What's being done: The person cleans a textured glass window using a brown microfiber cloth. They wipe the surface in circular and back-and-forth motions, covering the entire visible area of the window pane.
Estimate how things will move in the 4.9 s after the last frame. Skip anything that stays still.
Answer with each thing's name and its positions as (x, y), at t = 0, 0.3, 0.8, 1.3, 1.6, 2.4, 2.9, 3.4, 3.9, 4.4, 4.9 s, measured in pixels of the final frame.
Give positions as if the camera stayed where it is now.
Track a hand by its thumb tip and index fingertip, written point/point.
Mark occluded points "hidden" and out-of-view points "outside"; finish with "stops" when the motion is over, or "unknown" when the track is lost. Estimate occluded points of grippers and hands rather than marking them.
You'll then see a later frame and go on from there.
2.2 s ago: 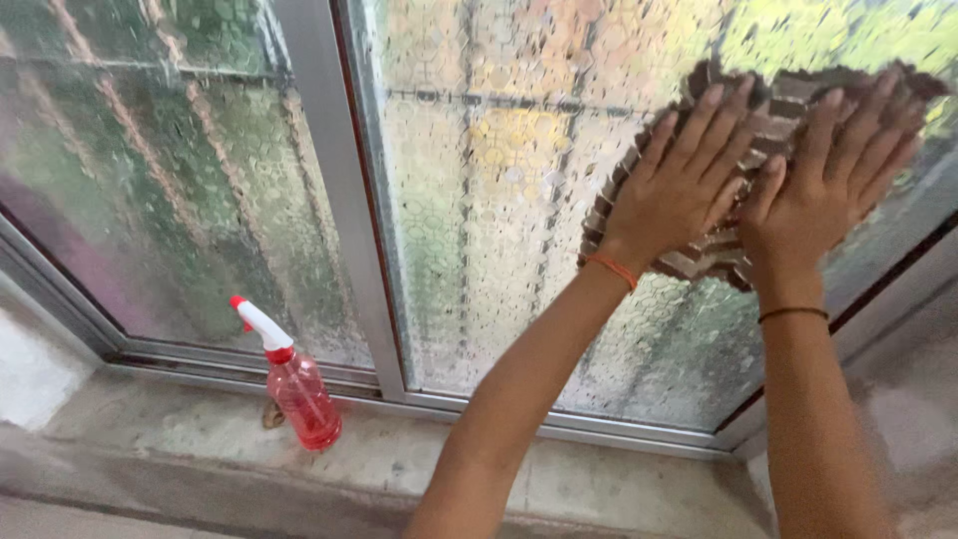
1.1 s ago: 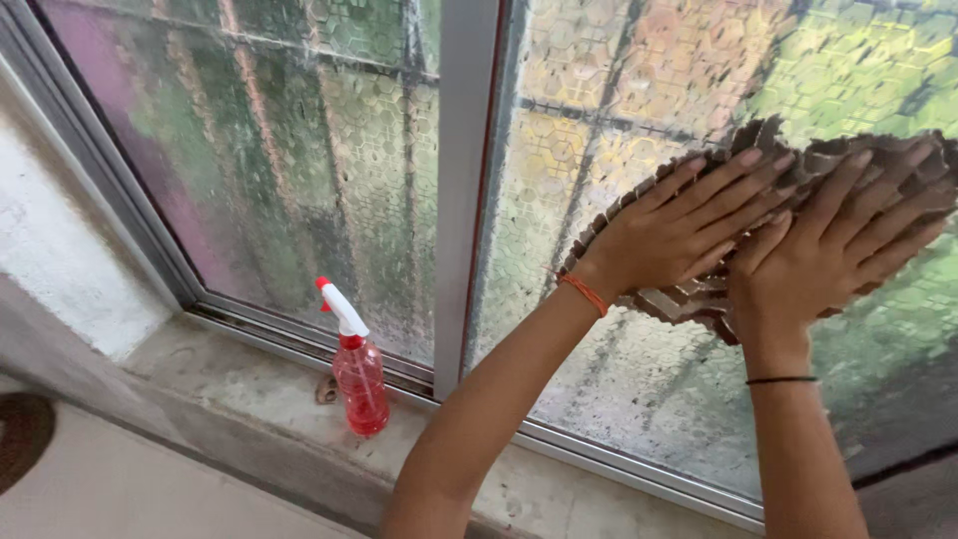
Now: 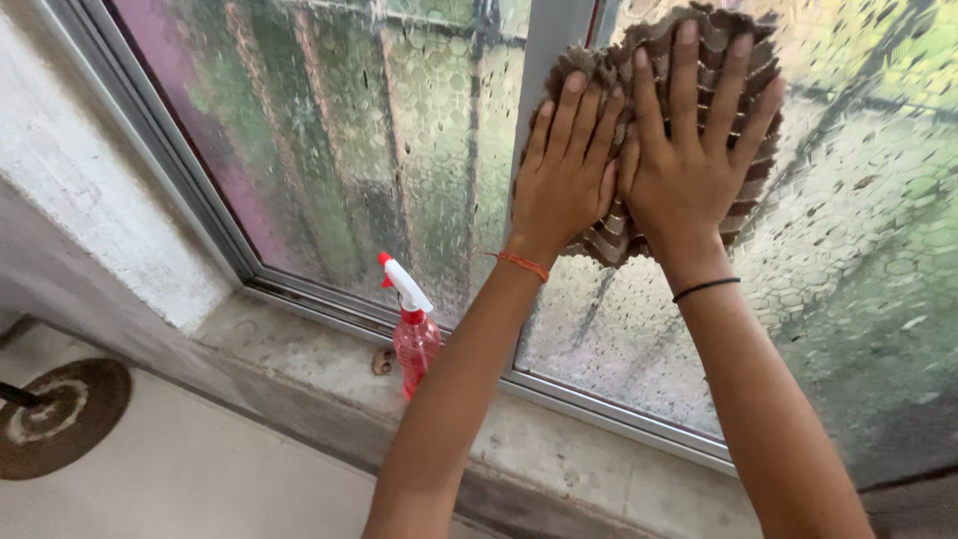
brown striped cloth: (641, 138) (633, 162) (682, 162) (934, 135) outside (923, 238) (759, 192) (651, 153) (588, 197) (696, 256) (860, 235)
left hand: (612, 154)/(612, 91) (608, 182)/(599, 122) (672, 160)/(637, 94) (926, 134)/(947, 37) outside (926, 242)/outside (746, 198)/(787, 133) (629, 151)/(642, 86) (568, 200)/(554, 155) (677, 264)/(663, 212) (845, 241)/(877, 175)
right hand: (638, 118)/(641, 53) (633, 148)/(631, 101) (688, 140)/(694, 75) outside outside outside (783, 173)/(857, 116) (658, 128)/(675, 66) (576, 176)/(572, 131) (694, 247)/(699, 206) (883, 211)/(928, 148)

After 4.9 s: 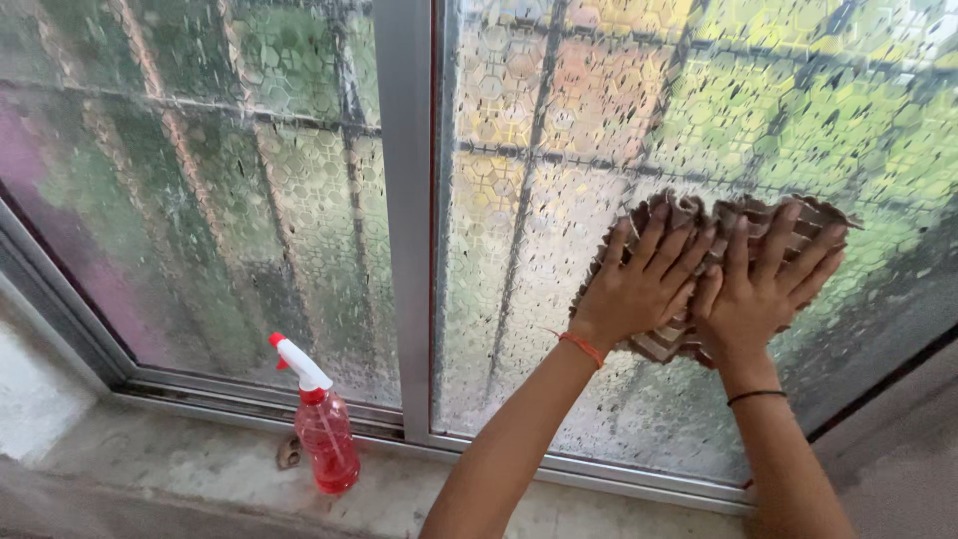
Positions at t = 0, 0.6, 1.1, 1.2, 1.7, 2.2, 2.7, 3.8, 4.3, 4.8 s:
brown striped cloth: (707, 277) (525, 186) (751, 166) (801, 182) (828, 271) (678, 184) (473, 146) (822, 196) (638, 233) (621, 90)
left hand: (698, 282)/(707, 230) (497, 198)/(485, 148) (752, 168)/(739, 81) (806, 185)/(808, 103) (823, 270)/(864, 219) (673, 191)/(697, 121) (446, 161)/(422, 91) (825, 207)/(843, 124) (634, 237)/(652, 175) (617, 81)/outside
right hand: (718, 257)/(737, 209) (507, 159)/(496, 105) (770, 142)/(805, 73) (824, 168)/(868, 102) (858, 255)/(936, 223) (698, 172)/(756, 121) (453, 122)/(463, 57) (855, 183)/(904, 128) (649, 228)/(692, 183) (641, 61)/outside

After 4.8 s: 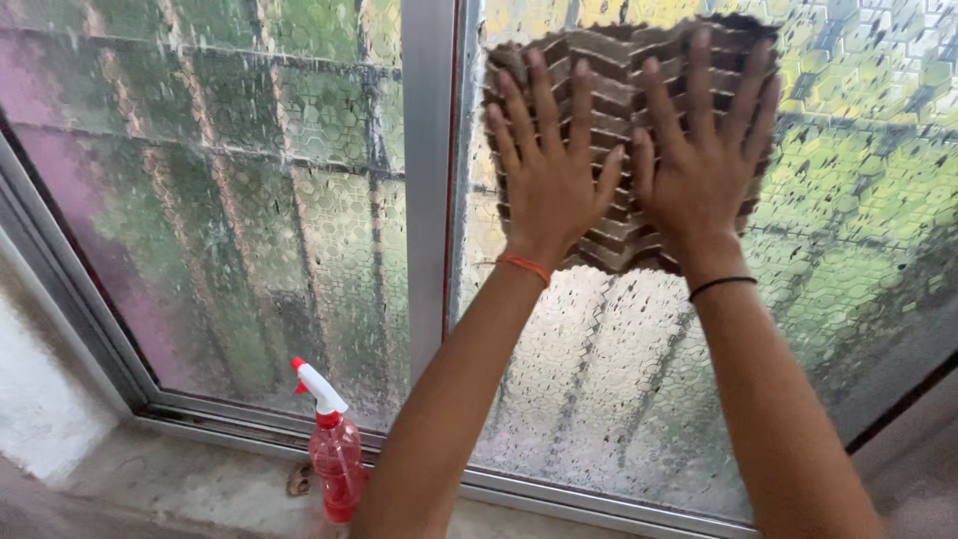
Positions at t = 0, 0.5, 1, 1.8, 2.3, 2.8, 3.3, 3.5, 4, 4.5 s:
brown striped cloth: (626, 145) (905, 211) (875, 307) (553, 203) (548, 184) (837, 129) (946, 273) (857, 321) (629, 240) (513, 216)
left hand: (622, 137)/(580, 65) (898, 225)/(910, 143) (871, 312)/(911, 253) (531, 208)/(534, 151) (534, 190)/(511, 127) (837, 138)/(832, 40) (955, 277)/outside (872, 317)/(917, 269) (617, 246)/(634, 190) (492, 229)/(478, 182)
right hand: (644, 119)/(654, 56) (936, 193)/outside (911, 299)/outside (549, 181)/(573, 133) (542, 163)/(540, 112) (870, 101)/(921, 26) outside (888, 306)/outside (638, 217)/(685, 174) (506, 202)/(508, 159)

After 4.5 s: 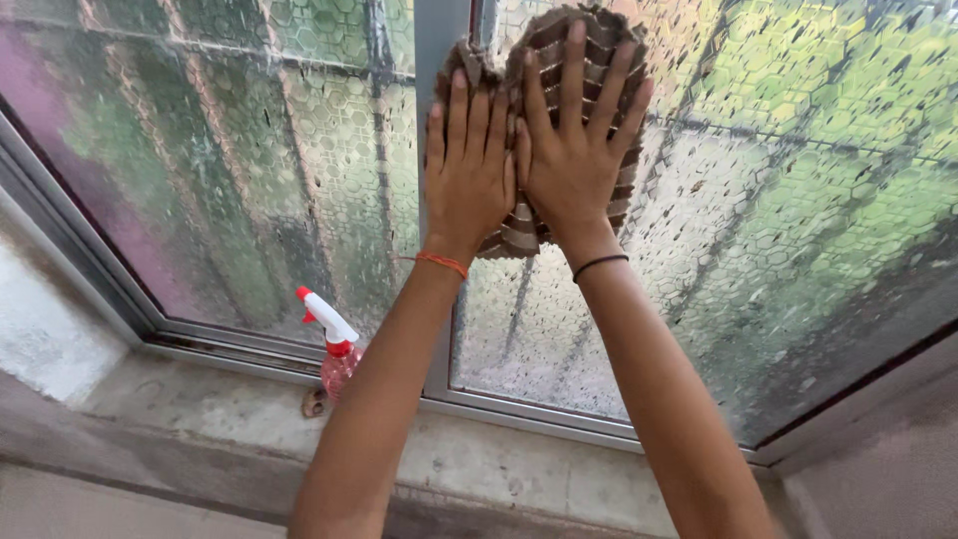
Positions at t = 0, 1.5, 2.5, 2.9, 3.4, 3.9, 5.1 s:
brown striped cloth: (536, 132) (796, 225) outside (854, 3) (633, 133) (613, 76) (716, 153)
left hand: (510, 148)/(494, 89) (768, 236)/(809, 174) outside outside (622, 139)/(637, 55) (590, 99)/(581, 8) (722, 151)/(748, 80)
right hand: (528, 114)/(534, 57) (829, 205)/(897, 156) unknown

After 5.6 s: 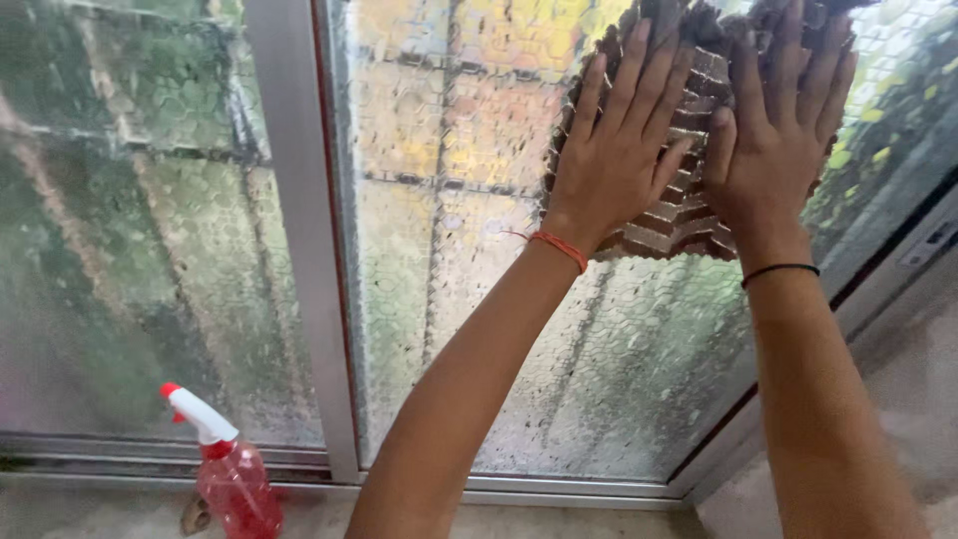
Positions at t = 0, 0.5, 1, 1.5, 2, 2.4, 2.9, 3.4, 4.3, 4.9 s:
brown striped cloth: (693, 127) (831, 195) (764, 280) (642, 230) (447, 94) (548, 68) (676, 196) (624, 265) (640, 305) (538, 283)
left hand: (695, 134)/(685, 49) (830, 204)/(863, 121) (759, 280)/(790, 229) (633, 232)/(648, 171) (424, 80)/outside (523, 31)/outside (661, 187)/(660, 112) (629, 257)/(634, 198) (649, 308)/(661, 265) (531, 260)/(522, 215)
right hand: (728, 104)/(744, 33) (865, 188)/(924, 137) (789, 257)/(842, 228) (661, 207)/(705, 161) (453, 71)/outside (559, 19)/outside (703, 176)/(743, 122) (646, 250)/(664, 210) (668, 284)/(685, 262) (546, 260)/(566, 218)

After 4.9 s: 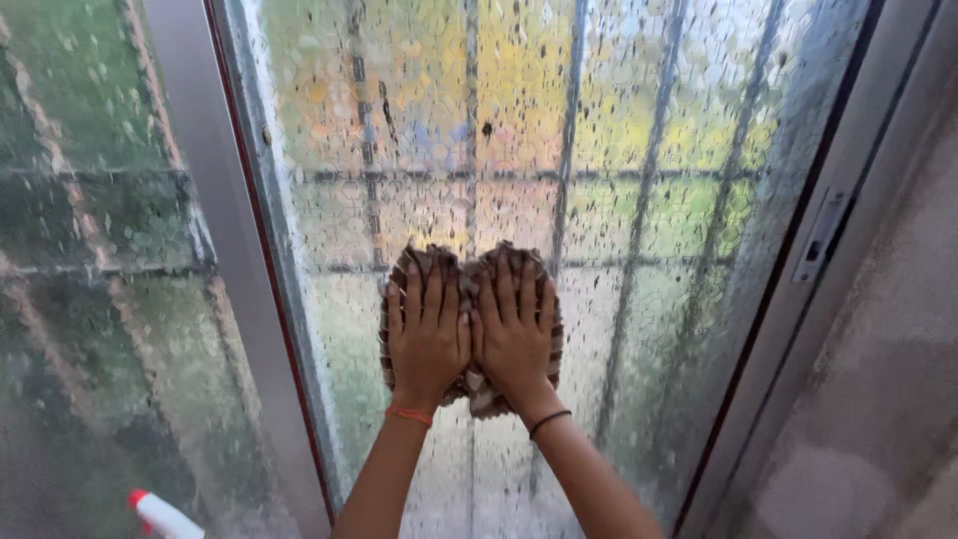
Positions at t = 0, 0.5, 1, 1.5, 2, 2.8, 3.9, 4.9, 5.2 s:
brown striped cloth: (472, 326) (525, 366) (402, 286) (444, 396) (371, 302) (494, 418) (562, 355) (617, 327) (631, 383)
left hand: (463, 306)/(449, 268) (522, 363)/(508, 326) (389, 289)/(352, 245) (437, 392)/(411, 351) (357, 296)/(324, 252) (488, 420)/(472, 384) (549, 367)/(542, 329) (607, 335)/(602, 293) (626, 378)/(631, 338)
right hand: (476, 305)/(488, 265) (537, 353)/(548, 316) (411, 272)/(420, 221) (450, 384)/(460, 341) (369, 285)/(379, 236) (499, 403)/(501, 367) (567, 342)/(589, 302) (630, 306)/(655, 266) (646, 352)/(668, 326)

